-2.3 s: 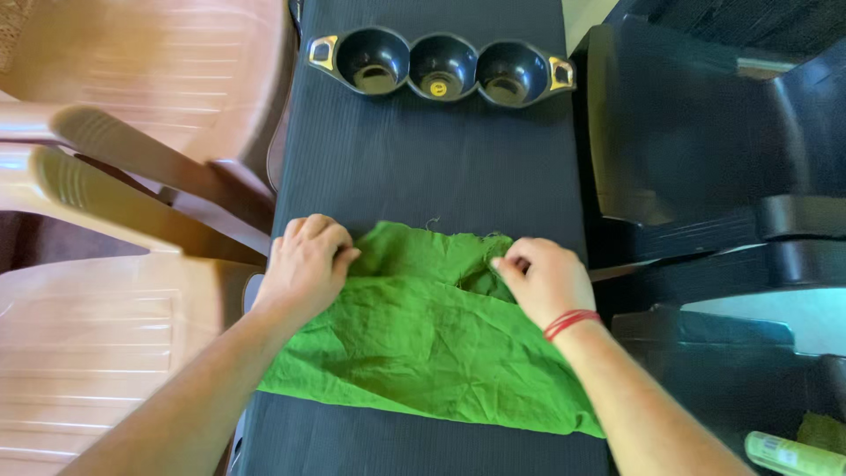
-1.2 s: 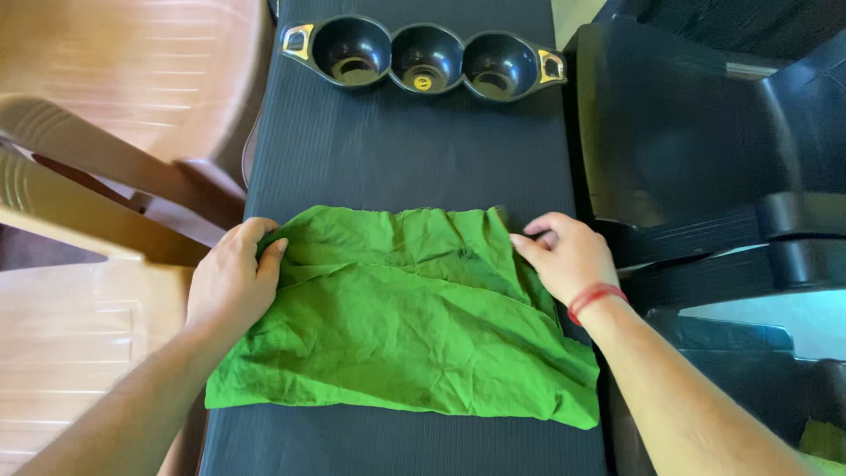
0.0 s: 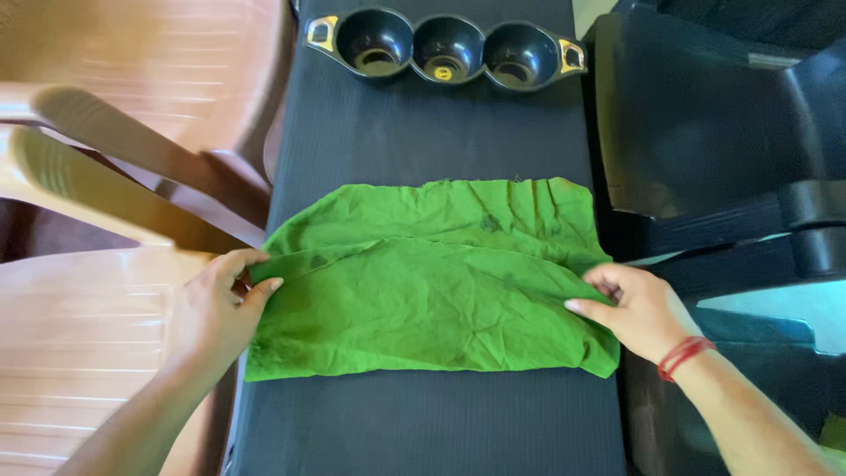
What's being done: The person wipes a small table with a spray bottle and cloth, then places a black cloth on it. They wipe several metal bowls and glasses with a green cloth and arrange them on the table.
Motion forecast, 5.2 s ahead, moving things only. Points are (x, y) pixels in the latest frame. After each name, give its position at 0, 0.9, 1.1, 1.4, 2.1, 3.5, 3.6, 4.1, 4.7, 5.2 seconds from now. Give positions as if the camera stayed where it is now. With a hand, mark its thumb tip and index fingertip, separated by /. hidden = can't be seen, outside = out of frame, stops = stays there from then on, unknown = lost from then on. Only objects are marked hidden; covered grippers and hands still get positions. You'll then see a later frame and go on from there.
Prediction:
green cloth: (430, 282) (434, 241) (436, 243) (434, 245) (447, 258) (474, 279) (466, 296) (474, 274) (470, 253) (466, 253)
left hand: (278, 280)/(263, 258) (318, 318)/(303, 269) (277, 324)/(279, 298) (257, 316)/(263, 302) (282, 230)/(267, 209) (432, 334)/(417, 342) (422, 359)/(406, 369) (448, 252)/(439, 272) (464, 284)/(460, 233) (462, 288)/(455, 233)
right hand: (567, 305)/(585, 287) (567, 287)/(579, 257) (586, 321)/(582, 294) (591, 320)/(590, 308) (617, 218)/(614, 208) (514, 362)/(520, 348) (498, 391)/(503, 372) (534, 293)/(528, 281) (443, 291)/(476, 235) (440, 299)/(476, 236)

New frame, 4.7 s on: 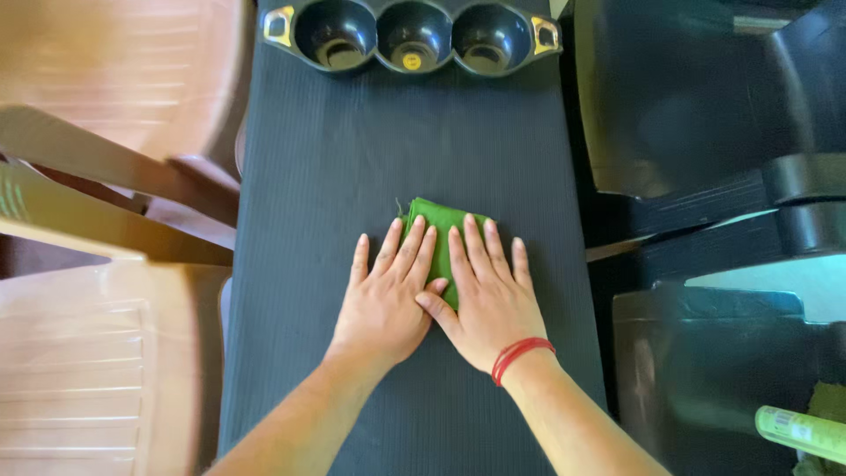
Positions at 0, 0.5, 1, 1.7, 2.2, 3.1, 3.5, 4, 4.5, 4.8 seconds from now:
green cloth: (444, 245) (441, 244) (436, 243) hidden hidden hidden hidden outside outside outside
left hand: (441, 279)/(432, 225) (438, 283)/(427, 224) (346, 322)/(328, 271) unknown
right hand: (418, 289)/(449, 225) (417, 297)/(450, 225) (448, 280)/(434, 258) unknown

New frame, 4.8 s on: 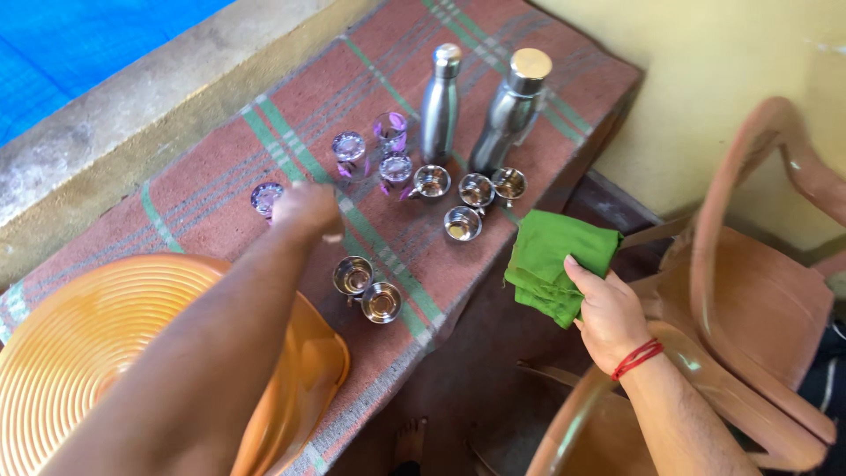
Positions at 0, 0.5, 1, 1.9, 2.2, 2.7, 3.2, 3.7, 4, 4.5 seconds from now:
green cloth: (560, 264) (827, 382) outside outside outside outside outside outside outside outside
drinking glass with purple flowers: hidden (683, 320) outside outside outside outside outside outside outside outside
left hand: (333, 229)/(323, 196) (633, 318)/(617, 294) outside outside outside outside outside outside outside outside
right hand: (573, 260)/(560, 249) outside/(804, 365) outside outside outside outside outside outside outside outside

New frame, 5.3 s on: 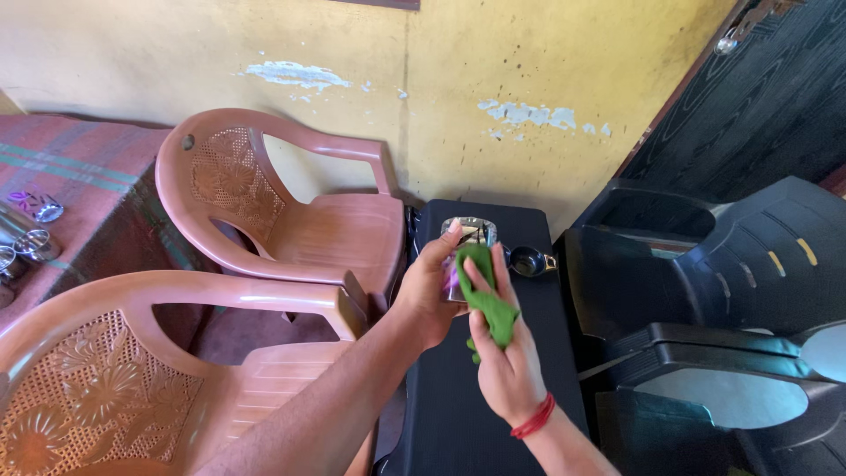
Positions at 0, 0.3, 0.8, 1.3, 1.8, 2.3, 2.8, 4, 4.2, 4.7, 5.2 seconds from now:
green cloth: (486, 296) (515, 243) (525, 271) (537, 265) (514, 293) (565, 326) (567, 305) (538, 260) (529, 259) stops
drinking glass with purple flowers: (465, 259) (471, 263) (487, 267) (509, 283) (487, 318) (510, 344) (516, 319) (527, 269) (521, 269) stops
left hand: (452, 228)/(480, 246) (457, 227)/(485, 245) (488, 247)/(492, 256) (521, 326)/(500, 259) (504, 324)/(495, 283) (534, 348)/(524, 329) (547, 306)/(526, 302) (499, 282)/(487, 265) (497, 283)/(483, 270) (494, 281)/(481, 271) (485, 285)/(472, 275)
right hand: (482, 300)/(483, 252) (503, 256)/(497, 215) (515, 270)/(519, 229) (547, 246)/(525, 247) (496, 291)/(500, 276) (530, 322)/(550, 322) (559, 309)/(559, 265) (533, 269)/(536, 246) (528, 269)/(530, 245) stops

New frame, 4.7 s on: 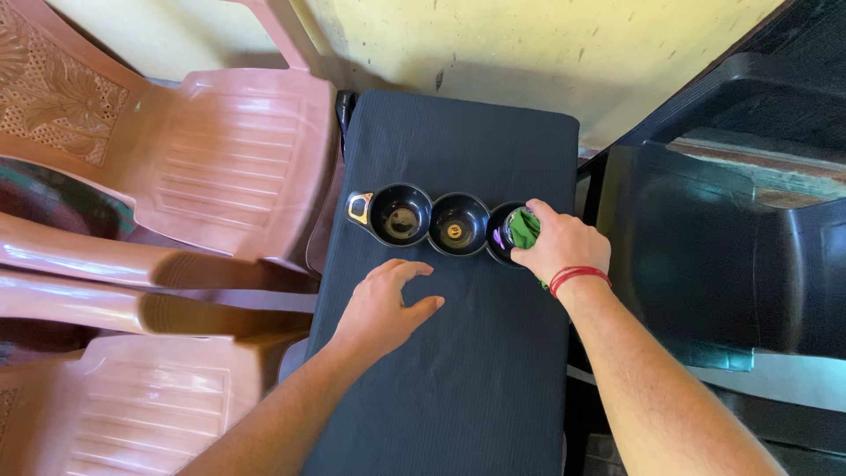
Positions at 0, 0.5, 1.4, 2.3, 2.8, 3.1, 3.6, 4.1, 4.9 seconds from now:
green cloth: (525, 230) (527, 231) (534, 234) (273, 452) outside outside outside outside outside
left hand: (440, 303)/(424, 269) (414, 318)/(400, 283) (369, 355)/(356, 318) outside outside outside outside outside outside
right hand: (517, 254)/(532, 204) (519, 255)/(534, 203) (523, 253)/(543, 196) (228, 463)/(284, 380) outside outside outside outside outside

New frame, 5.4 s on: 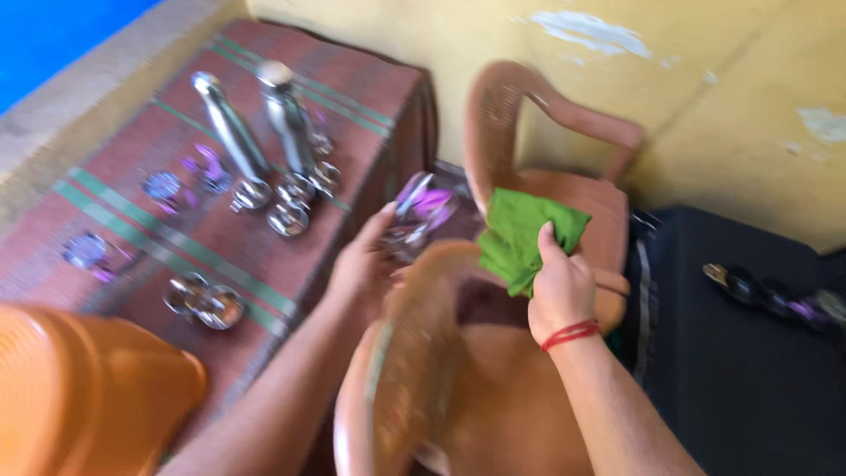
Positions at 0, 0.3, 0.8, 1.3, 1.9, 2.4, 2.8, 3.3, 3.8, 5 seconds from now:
green cloth: (529, 238) (704, 344) outside outside outside outside outside outside outside outside
drinking glass with purple flowers: (416, 218) (669, 363) outside outside outside outside outside outside outside outside
left hand: (389, 215)/(405, 228) (675, 369)/(645, 337) (834, 413)/(805, 408) (800, 407)/(803, 421) outside outside outside outside outside outside
right hand: (549, 225)/(538, 218) (713, 357)/(689, 325) outside outside outside outside outside outside outside outside

